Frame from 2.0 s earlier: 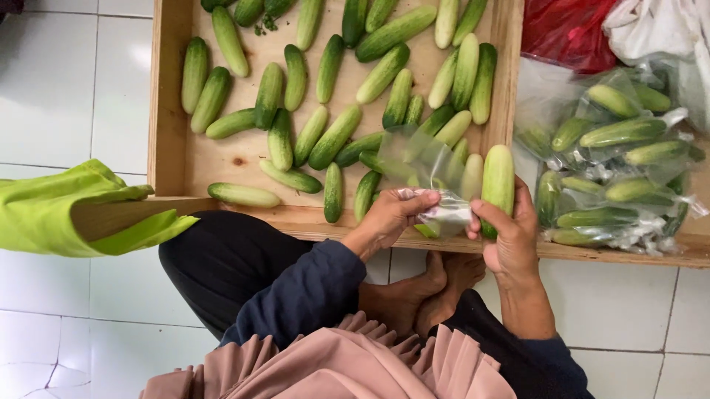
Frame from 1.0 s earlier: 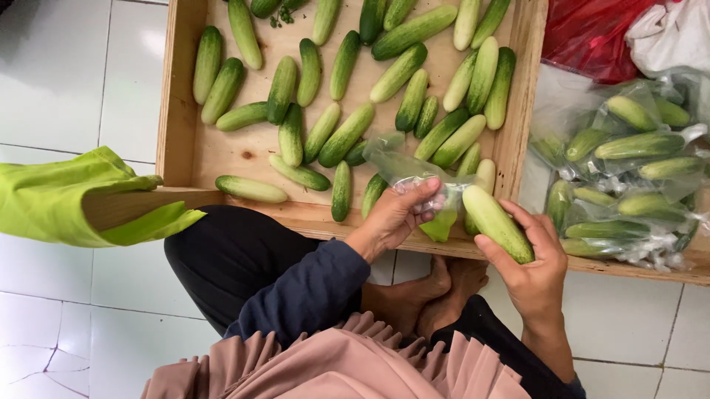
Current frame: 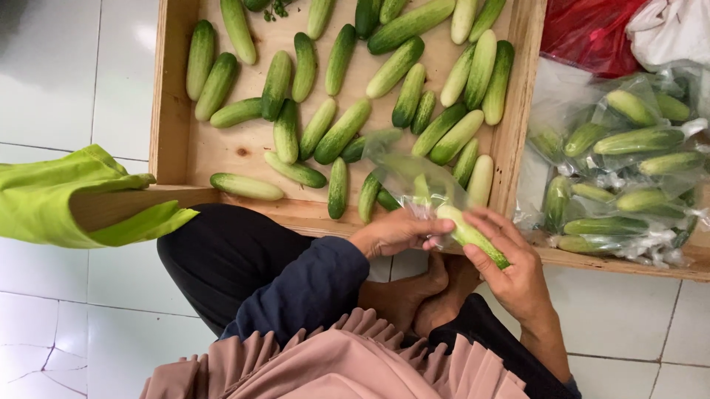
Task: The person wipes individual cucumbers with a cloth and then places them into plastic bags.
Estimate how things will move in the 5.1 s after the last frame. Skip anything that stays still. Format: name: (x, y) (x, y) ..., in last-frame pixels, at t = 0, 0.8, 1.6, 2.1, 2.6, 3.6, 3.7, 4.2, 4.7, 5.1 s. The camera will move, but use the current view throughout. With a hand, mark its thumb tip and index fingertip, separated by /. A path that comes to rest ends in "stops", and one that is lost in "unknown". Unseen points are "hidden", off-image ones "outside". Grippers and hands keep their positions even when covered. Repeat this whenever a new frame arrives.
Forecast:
pale green cucumber: (473, 235) (453, 233) (467, 240) (445, 227) (441, 222) (450, 210) (453, 211) (482, 248) (435, 246) (439, 244)
clear plastic bag: (413, 185) (412, 223) (423, 238) (417, 212) (415, 204) (448, 209) (465, 217) (512, 256) (464, 192) (463, 227)
left hand: (452, 227)/(447, 232) (467, 280)/(470, 293) (468, 305)/(472, 314) (431, 192)/(440, 180) (435, 192)/(433, 191) (419, 178)/(436, 184) (423, 185)/(422, 176) (443, 241)/(482, 211) (456, 245)/(468, 229) (460, 260)/(467, 243)
right hand: (465, 245)/(464, 212) (466, 231)/(466, 221) (463, 243)/(473, 221) (446, 248)/(455, 217) (464, 247)/(456, 236) (518, 241)/(521, 235) (538, 243)/(541, 242) (606, 263)/(598, 259) (610, 168)/(647, 128) (451, 216)/(454, 211)

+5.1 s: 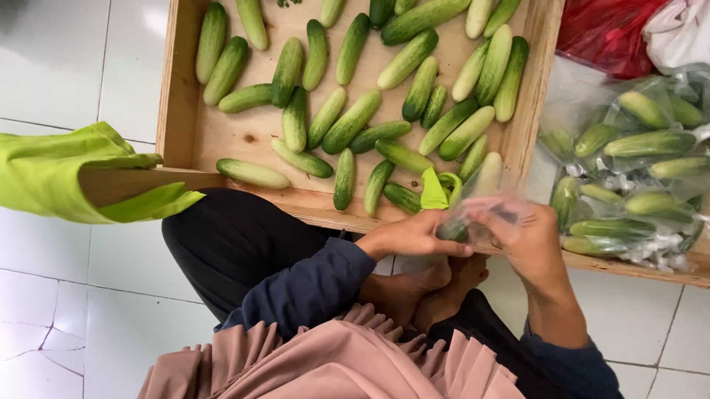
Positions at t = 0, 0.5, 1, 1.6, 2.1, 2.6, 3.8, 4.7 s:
pale green cucumber: (446, 236) (425, 260) (423, 263) (422, 254) (412, 262) hidden (395, 239) (416, 231)
clear plastic bag: (472, 219) (475, 219) (459, 234) (463, 216) (454, 234) (477, 207) (437, 228) (436, 232)
left hand: (468, 253)/(474, 237) (468, 244)/(450, 263) (472, 257)/(454, 269) (464, 226)/(461, 248) (467, 240)/(452, 266) (465, 231)/(459, 234) (454, 227)/(429, 246) (452, 210)/(444, 236)
right hand: (460, 208)/(464, 203) (549, 182)/(551, 172) (475, 204)/(473, 194) (460, 233)/(462, 199) (516, 192)/(511, 192) (459, 207)/(458, 205) (469, 223)/(461, 208) (465, 233)/(454, 235)

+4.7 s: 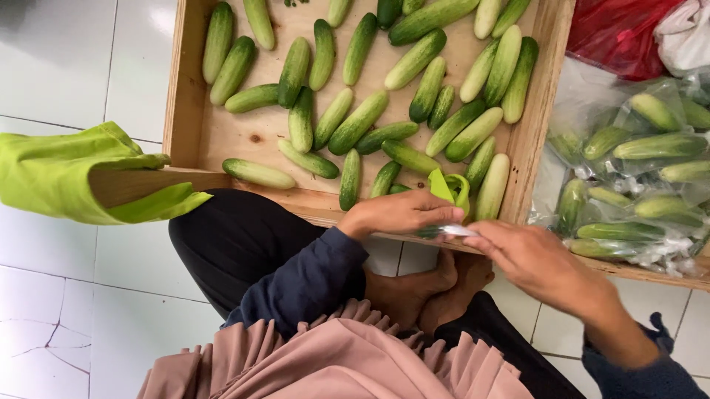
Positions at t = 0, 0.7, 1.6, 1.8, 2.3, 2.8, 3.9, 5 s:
pale green cucumber: (424, 231) (446, 214) (448, 221) (446, 220) (443, 220) (437, 215) (451, 222) (446, 220)
clear plastic bag: (444, 232) (447, 201) (442, 205) (443, 203) (452, 206) (441, 205) (448, 209) (449, 211)
left hand: (460, 210)/(452, 236) (459, 191)/(468, 171) (442, 205)/(441, 197) (451, 205)/(440, 196) (451, 195)/(438, 195) (445, 191)/(441, 188) (450, 195)/(447, 185) (452, 198)/(457, 192)
right hand: (473, 233)/(461, 235) (463, 180)/(460, 180) (448, 200)/(447, 193) (450, 201)/(447, 196) (455, 200)/(458, 185) (456, 200)/(479, 171) (453, 196)/(454, 183) (457, 199)/(464, 195)

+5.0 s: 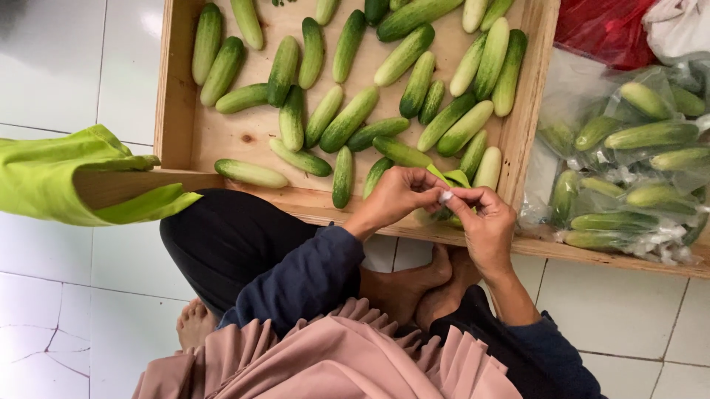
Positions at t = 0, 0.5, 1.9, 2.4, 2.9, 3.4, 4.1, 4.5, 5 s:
pale green cucumber: (437, 215) (487, 203) (649, 174) stops
clear plastic bag: (440, 206) (491, 202) (649, 173) stops
small lime green cloth: (449, 178) (449, 178) (449, 178) (449, 178) (449, 178) (442, 192) (437, 190) (415, 150) (410, 135)
left hand: (442, 193)/(448, 187) (499, 232)/(515, 186) (622, 170)/(632, 154) (612, 168)/(634, 151) (519, 144)/(532, 128) (411, 175)/(416, 164) (435, 194)/(433, 194) (415, 155)/(404, 161) (399, 142)/(403, 143)
right hand: (448, 194)/(454, 190) (528, 194)/(536, 188) outside outside (579, 145)/(591, 128) (452, 204)/(450, 183) (429, 212)/(445, 179) (467, 177)/(460, 178) (432, 149)/(433, 142)

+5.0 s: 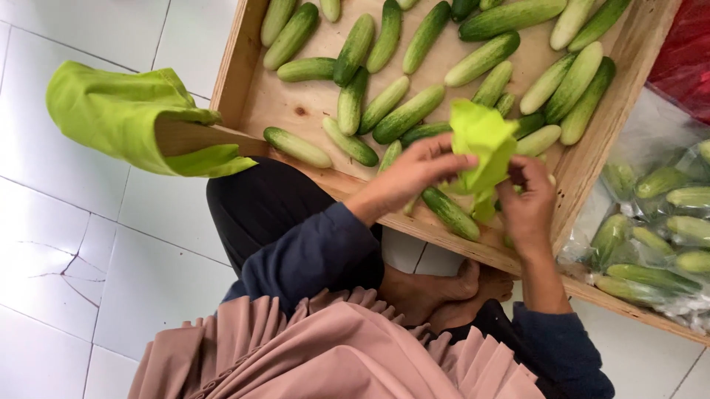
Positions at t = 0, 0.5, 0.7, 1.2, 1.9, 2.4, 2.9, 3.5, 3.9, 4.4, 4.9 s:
small lime green cloth: (483, 150) (510, 136) (515, 191) (487, 171) (455, 180) (471, 161) (498, 166) (493, 153) (487, 161) (503, 194) (508, 195)
dark green cucumber with a pale end: (388, 161) (388, 161) (382, 187) (417, 176) (468, 161) (470, 182) (472, 204) (461, 197) (445, 199) (487, 185) (439, 168)
left hand: (479, 158)/(479, 158) (401, 103)/(410, 89) (411, 152)/(414, 151) (393, 167)/(396, 144) (454, 188)/(467, 154) (466, 197)/(471, 159) (467, 191)/(484, 177) (461, 177)/(467, 174) (458, 173)/(464, 175) (465, 173)/(492, 169) (431, 131)/(461, 165)
right hand: (496, 167)/(499, 160) (569, 148)/(567, 146) (551, 155)/(541, 164) (544, 170)/(535, 182) (440, 192)/(450, 174) (464, 179)/(474, 147) (519, 155)/(508, 175) (471, 168)/(464, 175) (448, 178)/(448, 177) (542, 152)/(511, 166) (557, 164)/(538, 167)

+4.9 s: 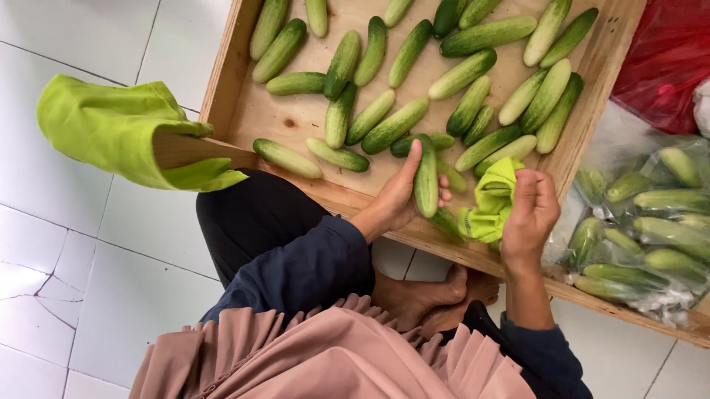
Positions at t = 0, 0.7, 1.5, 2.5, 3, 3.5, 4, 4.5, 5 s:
small lime green cloth: (491, 202) (444, 183) (443, 170) (468, 180) (459, 165) (449, 175) (500, 197) (499, 226) (478, 208)
dark green cucumber with a pale end: (425, 177) (420, 193) (421, 205) (447, 205) (449, 205) (448, 209) (462, 212) stops
left hand: (417, 143)/(446, 174) (410, 151)/(439, 162) (410, 148)/(455, 167) (447, 179)/(460, 178) (446, 202)/(462, 181) (450, 232)/(461, 192) (459, 221)/(471, 198) (443, 219)/(468, 202) (461, 235)/(469, 200)
right hand: (535, 172)/(518, 175) (415, 200)/(415, 183) (427, 187)/(424, 176) (487, 155)/(475, 176) (458, 165)/(456, 169) (444, 184)/(445, 187) (514, 193)/(499, 203) (556, 179)/(509, 212) (501, 182)/(491, 203)

